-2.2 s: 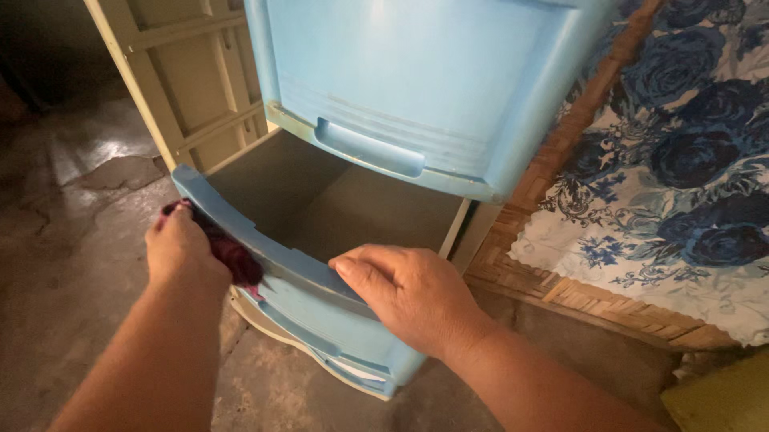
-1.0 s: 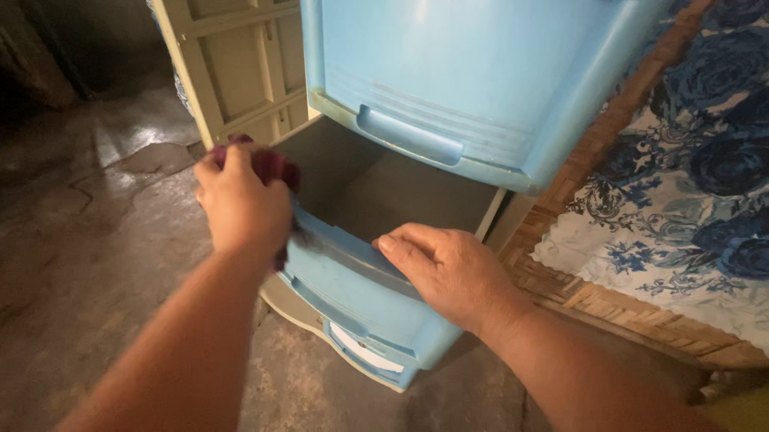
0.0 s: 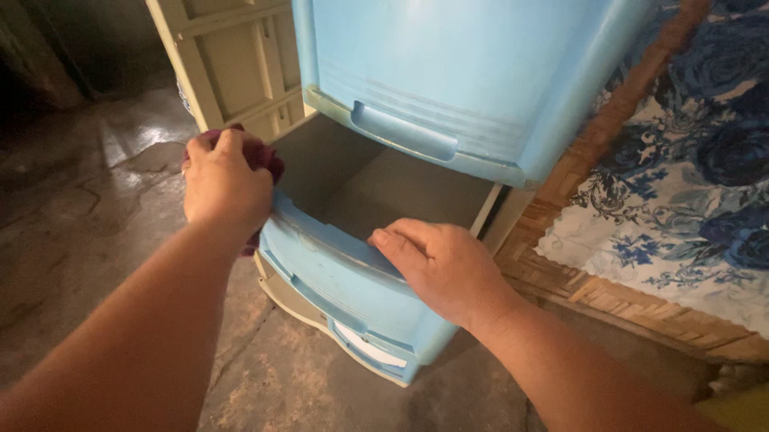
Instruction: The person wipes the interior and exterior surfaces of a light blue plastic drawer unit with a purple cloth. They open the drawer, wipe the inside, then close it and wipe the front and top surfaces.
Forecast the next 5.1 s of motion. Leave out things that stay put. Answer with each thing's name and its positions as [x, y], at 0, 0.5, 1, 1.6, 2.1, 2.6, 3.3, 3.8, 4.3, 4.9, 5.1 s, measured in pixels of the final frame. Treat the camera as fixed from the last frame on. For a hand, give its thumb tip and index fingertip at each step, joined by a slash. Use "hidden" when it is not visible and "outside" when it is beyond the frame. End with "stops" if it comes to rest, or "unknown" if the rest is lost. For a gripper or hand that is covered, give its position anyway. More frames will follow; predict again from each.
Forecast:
purple cloth: [255, 158] [306, 203] [258, 172] [287, 199] [255, 172] [307, 237] [259, 168] [345, 239] [392, 186] [352, 257] [340, 256]
light blue plastic drawer: [354, 222] [358, 230] [350, 230] [357, 225] [353, 221] [353, 223] [345, 223] [355, 213] [323, 213] [352, 207] [346, 198]
left hand: [269, 165]/[254, 140] [342, 255]/[339, 206] [277, 173]/[241, 140] [296, 199]/[239, 167] [255, 163]/[216, 135] [274, 207]/[265, 209] [265, 170]/[239, 154] [355, 241]/[303, 210] [332, 152]/[396, 172] [341, 202]/[327, 180] [338, 198]/[326, 183]
right hand: [383, 241]/[380, 252] [393, 218]/[394, 201] [387, 221]/[385, 211] [380, 232]/[383, 232] [377, 230]/[378, 235] [377, 232]/[379, 234] [382, 220]/[385, 215] [389, 219]/[391, 213] [376, 189]/[380, 140] [374, 285]/[357, 213] [347, 257]/[345, 207]

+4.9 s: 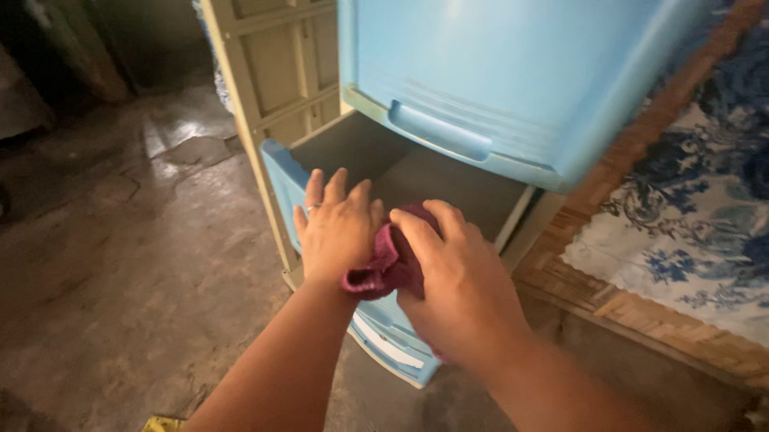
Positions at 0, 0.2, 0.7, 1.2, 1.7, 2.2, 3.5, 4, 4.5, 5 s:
purple cloth: [390, 258] [378, 257] [484, 242] [512, 227] [514, 232] [497, 213] [376, 276] [361, 269] [392, 221] [303, 261]
light blue plastic drawer: [387, 210] [382, 202] [384, 206] [379, 222] [390, 222] [393, 225] [392, 207] [390, 197] [384, 242] [384, 242]
left hand: [377, 205]/[364, 183] [374, 201]/[362, 186] [432, 250]/[424, 235] [483, 238]/[458, 255] [503, 217]/[473, 246] [498, 231]/[475, 245] [345, 170]/[313, 162] [336, 167]/[319, 159] [349, 156]/[370, 160] [284, 221]/[255, 184]
right hand: [410, 286]/[398, 215] [384, 258]/[385, 210] [490, 245]/[486, 213] [511, 227]/[516, 190] [506, 246]/[507, 211] [503, 224]/[512, 206] [411, 303]/[391, 252] [395, 299]/[364, 245] [384, 224]/[384, 191] [348, 240]/[342, 177]

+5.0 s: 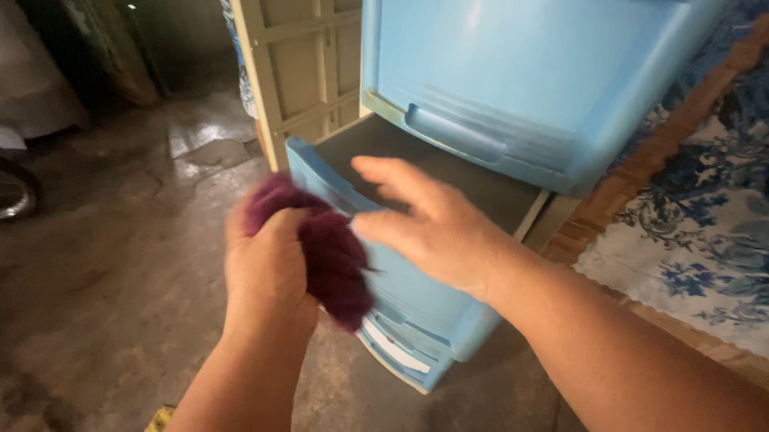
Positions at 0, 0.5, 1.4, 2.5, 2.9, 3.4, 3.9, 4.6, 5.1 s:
purple cloth: [320, 246] [398, 273] [419, 323] [361, 270] [402, 306] [360, 271] [359, 194] [320, 168] [328, 177]
light blue plastic drawer: [402, 228] [405, 206] [396, 203] [404, 206] stops
left hand: [303, 206]/[276, 171] [355, 202]/[331, 183] [373, 281]/[373, 283] [312, 218]/[315, 218] [354, 252]/[346, 250] [318, 213]/[321, 215] [374, 206]/[348, 169] [326, 158]/[316, 146] [333, 164]/[324, 149]
right hand: [365, 225]/[361, 166] [388, 218]/[387, 204] [373, 223]/[376, 207] [382, 218]/[378, 208] [383, 216]/[379, 211] [384, 213]/[379, 211] [388, 208]/[377, 216] [385, 216]/[383, 218] [386, 207]/[381, 216]

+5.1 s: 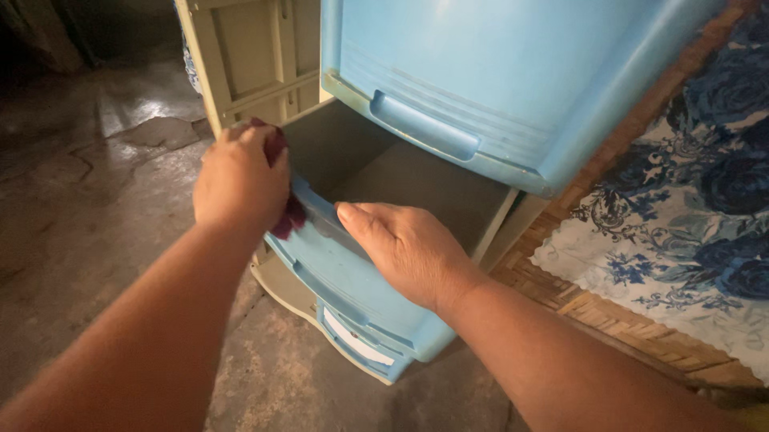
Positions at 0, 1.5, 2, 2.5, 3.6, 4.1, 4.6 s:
purple cloth: [280, 168] [327, 246] [371, 196] [316, 221] [322, 239] [280, 278] [283, 275]
light blue plastic drawer: [363, 206] [355, 244] [355, 244] [346, 256] [340, 226] stops
left hand: [285, 154]/[274, 136] [293, 156]/[307, 151] [271, 155]/[258, 136] [245, 183]/[233, 140] [223, 178]/[225, 157] [178, 202]/[149, 173] [177, 191]/[128, 176]
right hand: [343, 207]/[339, 214] [364, 197]/[314, 211] [372, 193]/[365, 177] [334, 224]/[315, 205] [338, 241]/[337, 238] [311, 301]/[273, 295] [298, 279]/[298, 279]

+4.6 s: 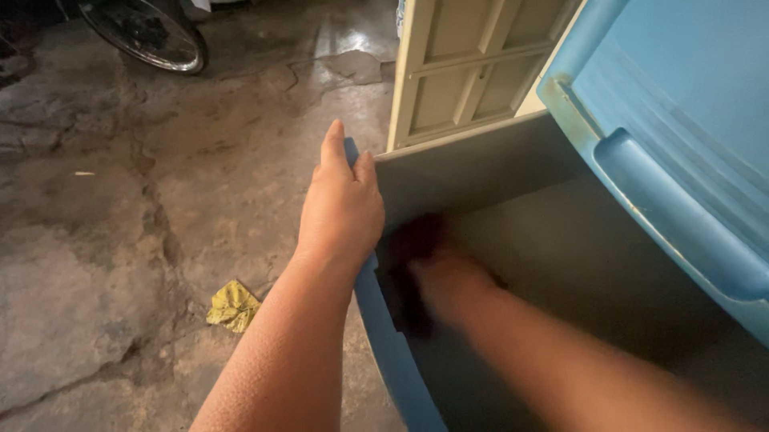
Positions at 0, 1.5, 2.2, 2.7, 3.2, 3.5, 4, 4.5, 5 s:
purple cloth: [411, 264] [430, 199] [436, 198] [424, 191] [455, 147] [402, 142] [470, 119] [468, 121] [432, 153]
light blue plastic drawer: [511, 282] [525, 274] [524, 272] [528, 276] [524, 281] [520, 282] [517, 278] [522, 272] [517, 278]
left hand: [364, 159]/[331, 127] [367, 150]/[350, 136] [370, 147]/[348, 134] [358, 133]/[351, 134] [354, 127]/[350, 135] [368, 145]/[345, 138] [358, 132]/[349, 138] [359, 129]/[349, 138] [370, 145]/[341, 138]
right hand: [423, 275]/[422, 273] [452, 176]/[442, 170] [453, 154]/[449, 148] [451, 164]/[442, 159] [445, 141]/[453, 143] [419, 178]/[405, 154] [473, 146]/[468, 111] [490, 141]/[482, 94] [461, 171]/[439, 114]

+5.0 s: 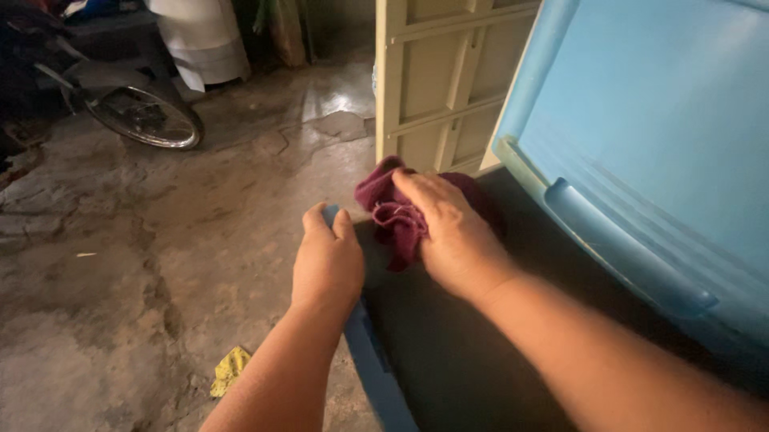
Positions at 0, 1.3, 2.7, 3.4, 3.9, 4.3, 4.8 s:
purple cloth: [399, 214] [425, 200] [384, 225] [328, 329] [372, 314] [394, 299] [372, 225]
light blue plastic drawer: [481, 324] [475, 326] [471, 312] [470, 317] [472, 327] [483, 327] [480, 336]
left hand: [343, 212]/[319, 206] [336, 214]/[314, 206] [328, 222]/[326, 216] [262, 266]/[327, 243] [269, 238]/[310, 218] [348, 250]/[333, 212] [360, 266]/[343, 212]
right hand: [427, 226]/[400, 180] [439, 200]/[424, 179] [408, 224]/[394, 197] [355, 347]/[340, 314] [374, 302]/[347, 292] [373, 286]/[350, 265] [410, 240]/[380, 211]

